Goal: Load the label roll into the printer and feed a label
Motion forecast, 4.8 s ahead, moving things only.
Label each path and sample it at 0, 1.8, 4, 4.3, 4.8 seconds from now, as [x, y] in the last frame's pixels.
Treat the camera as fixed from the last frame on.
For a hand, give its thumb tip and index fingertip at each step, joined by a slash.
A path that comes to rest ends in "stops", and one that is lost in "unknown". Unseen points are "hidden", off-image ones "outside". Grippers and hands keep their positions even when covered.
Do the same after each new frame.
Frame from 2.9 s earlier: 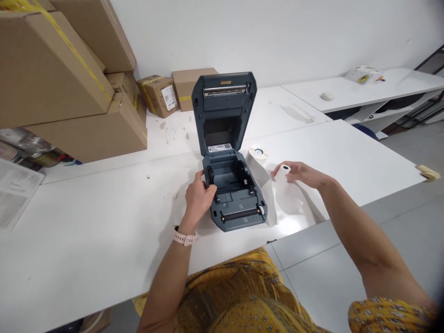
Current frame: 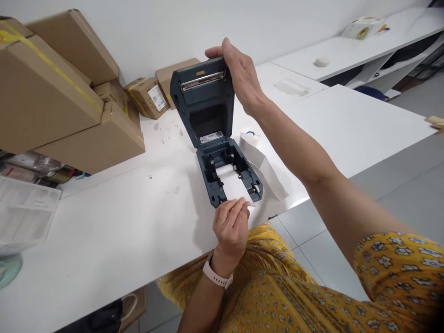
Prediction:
dark grey label printer with hinged lid: [216, 144] [223, 168] [228, 158] [220, 148] [214, 142]
small narrow white paper roll: [225, 172] hidden [219, 171] [208, 150] [206, 149]
right hand: [221, 26]/[200, 59] [251, 186]/[235, 181] [227, 170]/[225, 170] [220, 158]/[213, 152] [214, 157]/[210, 150]

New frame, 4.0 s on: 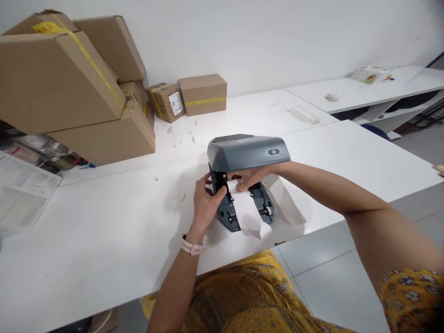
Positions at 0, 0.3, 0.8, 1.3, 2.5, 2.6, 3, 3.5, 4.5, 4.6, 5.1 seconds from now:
dark grey label printer with hinged lid: [244, 174] [237, 162] [233, 156] [231, 158] [233, 158] [233, 159] [232, 158] [230, 157] [234, 159] [234, 159] [241, 168]
small narrow white paper roll: [235, 186] [233, 165] [226, 162] hidden [284, 174] stops
large wide white label roll: [272, 182] [272, 182] [272, 182] [272, 182] [249, 154] [246, 151] [231, 179] [231, 175] [236, 179] stops
left hand: [224, 186]/[212, 174] [223, 187]/[212, 173] [217, 189]/[216, 176] [217, 188]/[212, 173] [218, 187]/[207, 172] [217, 187]/[205, 171] [216, 188]/[205, 172] [217, 188]/[211, 175] [244, 229]/[246, 211] [248, 240]/[252, 221] [241, 263]/[250, 250]
right hand: [238, 185]/[236, 185] [237, 173]/[228, 165] [229, 171]/[224, 162] unknown

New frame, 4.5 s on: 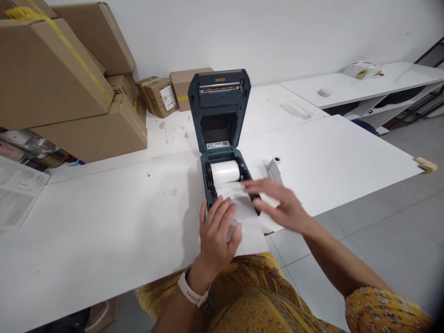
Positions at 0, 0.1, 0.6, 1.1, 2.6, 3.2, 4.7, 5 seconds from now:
dark grey label printer with hinged lid: [222, 153] [222, 153] [229, 161] [228, 179] [229, 177] [230, 180] [229, 170] [223, 152]
left hand: [233, 220]/[236, 203] [237, 231]/[241, 213] [230, 252]/[239, 240] [222, 197]/[198, 178] [217, 229]/[219, 244] [201, 182]/[203, 180] [195, 190]/[203, 171] [208, 187]/[209, 177]
right hand: [252, 202]/[239, 188] [265, 153]/[253, 140] [264, 98]/[233, 112] [256, 211]/[241, 196] [248, 201]/[233, 192] [255, 201]/[243, 188] [261, 190]/[264, 142] [247, 74]/[238, 59]

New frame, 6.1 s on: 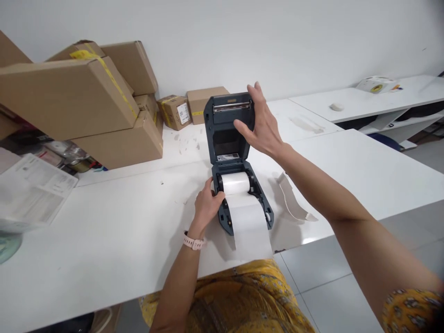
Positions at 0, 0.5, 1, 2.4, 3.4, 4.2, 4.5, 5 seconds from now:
small narrow white paper roll: [283, 180] [283, 180] hidden [294, 172] [235, 191] stops
large wide white label roll: [235, 183] [234, 183] [256, 164] [263, 165] stops
left hand: [220, 193]/[214, 178] [218, 192]/[213, 178] [219, 192]/[212, 176] [218, 192]/[213, 176] [219, 193]/[214, 176] [228, 188]/[218, 172] [228, 188]/[220, 172] [237, 202]/[231, 182]
right hand: [235, 123]/[244, 85] [230, 194]/[219, 172] [276, 171]/[248, 131] [289, 173]/[281, 168] [240, 205]/[231, 199] [247, 228]/[231, 216] [248, 228]/[232, 218] [272, 172]/[267, 150]

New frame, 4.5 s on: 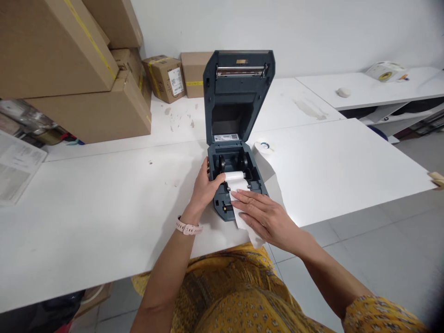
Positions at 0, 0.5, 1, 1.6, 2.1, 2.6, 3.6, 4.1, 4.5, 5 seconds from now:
dark grey label printer with hinged lid: [232, 145] [233, 145] [240, 155] [237, 175] [236, 177] [236, 176] [241, 177] [240, 153] [230, 146] [231, 147]
left hand: [225, 172]/[216, 154] [235, 188]/[229, 166] [257, 241]/[262, 238] [254, 240]/[262, 241] [255, 235]/[262, 237] [262, 245]/[266, 245] [205, 181]/[211, 174] [208, 178]/[203, 167] [210, 184]/[225, 177] [214, 185]/[223, 178]
right hand: [244, 215]/[228, 204] [280, 157]/[278, 130] [304, 83]/[260, 97] [259, 194]/[266, 166] [258, 193]/[264, 164] [258, 194]/[270, 165] [282, 198]/[271, 171] [286, 121]/[300, 51] [254, 38]/[242, 42] [233, 160]/[223, 158]

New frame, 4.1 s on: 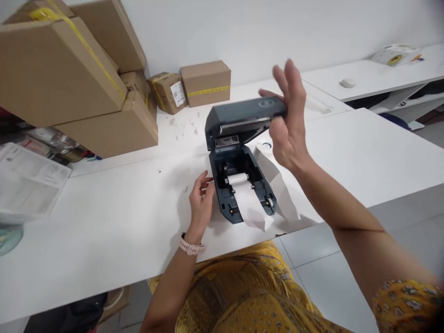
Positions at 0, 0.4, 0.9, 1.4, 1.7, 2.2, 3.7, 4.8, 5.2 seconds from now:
dark grey label printer with hinged lid: [239, 155] [231, 149] stops
small narrow white paper roll: [237, 179] [237, 179] [237, 179] [239, 180] [279, 160] [290, 161] [289, 165] stops
large wide white label roll: [265, 151] [265, 151] [265, 151] [265, 151] [265, 151] [265, 151] [234, 172] stops
left hand: [212, 181]/[207, 171] [215, 188]/[228, 179] [218, 188]/[227, 181] [213, 184]/[220, 184] [212, 185]/[220, 184] [211, 185]/[220, 184] [212, 186]/[222, 185] [215, 186]/[223, 184] [212, 187]/[222, 181]
right hand: [274, 124]/[279, 60] [241, 52]/[233, 55] [234, 163]/[225, 161] [235, 179]/[214, 164] [285, 170]/[260, 133] [291, 167]/[286, 148] [228, 188]/[222, 168] [242, 217]/[229, 195] [242, 220]/[232, 199]

